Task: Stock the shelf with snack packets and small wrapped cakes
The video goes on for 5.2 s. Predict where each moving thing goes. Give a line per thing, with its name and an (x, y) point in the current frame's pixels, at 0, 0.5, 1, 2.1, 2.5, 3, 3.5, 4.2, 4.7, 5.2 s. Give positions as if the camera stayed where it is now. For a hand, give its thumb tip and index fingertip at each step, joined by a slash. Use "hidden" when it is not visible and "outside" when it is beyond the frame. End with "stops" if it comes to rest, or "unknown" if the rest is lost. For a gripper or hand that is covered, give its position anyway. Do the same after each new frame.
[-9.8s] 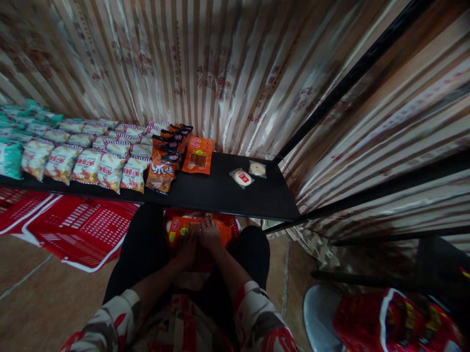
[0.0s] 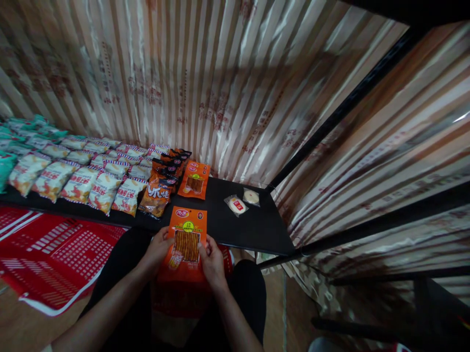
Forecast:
orange snack packet: (186, 243) (192, 219) (193, 208) (195, 193) (196, 190) stops
left hand: (178, 239)/(178, 229) (181, 221)/(183, 210) unknown
right hand: (199, 243)/(200, 235) (205, 220)/(206, 213) (204, 208)/(203, 204) (205, 193)/(205, 191) (204, 190)/(204, 188) stops

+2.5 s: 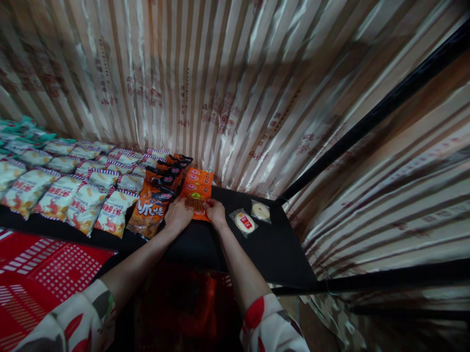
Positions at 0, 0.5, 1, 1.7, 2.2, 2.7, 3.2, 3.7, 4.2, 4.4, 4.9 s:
left hand: (189, 207)/(188, 199) (190, 207)/(191, 201) (195, 205)/(197, 203) (198, 200)/(198, 196) (197, 202)/(199, 196) (198, 203)/(198, 198) (198, 204)/(198, 198) (200, 196)/(199, 192) stops
right hand: (205, 203)/(206, 200) (204, 201)/(205, 198) (204, 200)/(204, 197) (203, 200)/(204, 196) (203, 201)/(203, 197) (203, 201)/(204, 197) (204, 201)/(205, 196) (205, 197)/(205, 190) stops

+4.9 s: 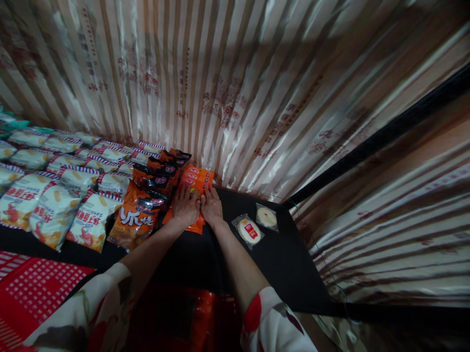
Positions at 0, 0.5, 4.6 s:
orange snack packet: (191, 204) (190, 205) (187, 214)
left hand: (198, 201)/(196, 191) (199, 209)/(198, 201) (149, 339)/(143, 310)
right hand: (203, 196)/(205, 188) (201, 208)/(202, 200) outside/(164, 341)

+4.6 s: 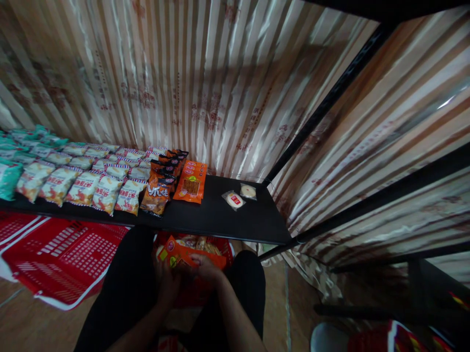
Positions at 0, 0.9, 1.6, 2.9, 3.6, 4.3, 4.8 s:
orange snack packet: (184, 259) (184, 249) (193, 244) (183, 248) (190, 245) (191, 230) (191, 219)
left hand: (174, 270)/(167, 256) (176, 254)/(166, 238) (184, 249)/(188, 240) (180, 246)/(183, 247) (184, 243)/(185, 241) (181, 230)/(180, 223) (181, 222)/(179, 212)
right hand: (186, 271)/(184, 262) (192, 250)/(188, 246) (198, 245)/(195, 241) (194, 252)/(196, 249) (202, 243)/(202, 240) (202, 230)/(204, 225) (202, 219)/(205, 212)

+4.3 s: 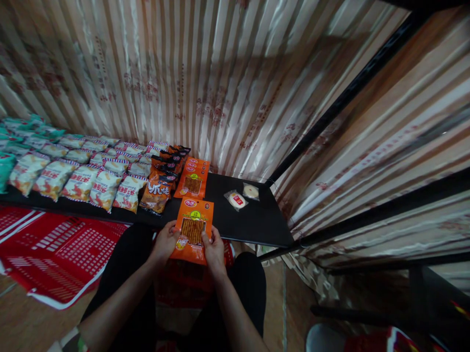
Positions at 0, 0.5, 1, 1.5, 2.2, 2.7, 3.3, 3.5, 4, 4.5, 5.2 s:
orange snack packet: (192, 231) (192, 219) (191, 208) (191, 200) (190, 193) stops
left hand: (181, 231)/(181, 223) (182, 222)/(180, 211) (179, 217)/(176, 208) (183, 212)/(178, 205) (186, 212)/(193, 206) (197, 192)/(202, 191) (197, 186)/(196, 183) (197, 186)/(195, 181) (199, 185)/(198, 181) stops
right hand: (204, 232)/(205, 225) (203, 220)/(207, 212) (203, 209)/(207, 202) (202, 201)/(205, 196) (201, 193)/(204, 188) (201, 191)/(205, 187) (201, 190)/(205, 186) (201, 191)/(205, 186) (201, 191)/(205, 187) (201, 192)/(205, 187) (205, 187)/(206, 182)

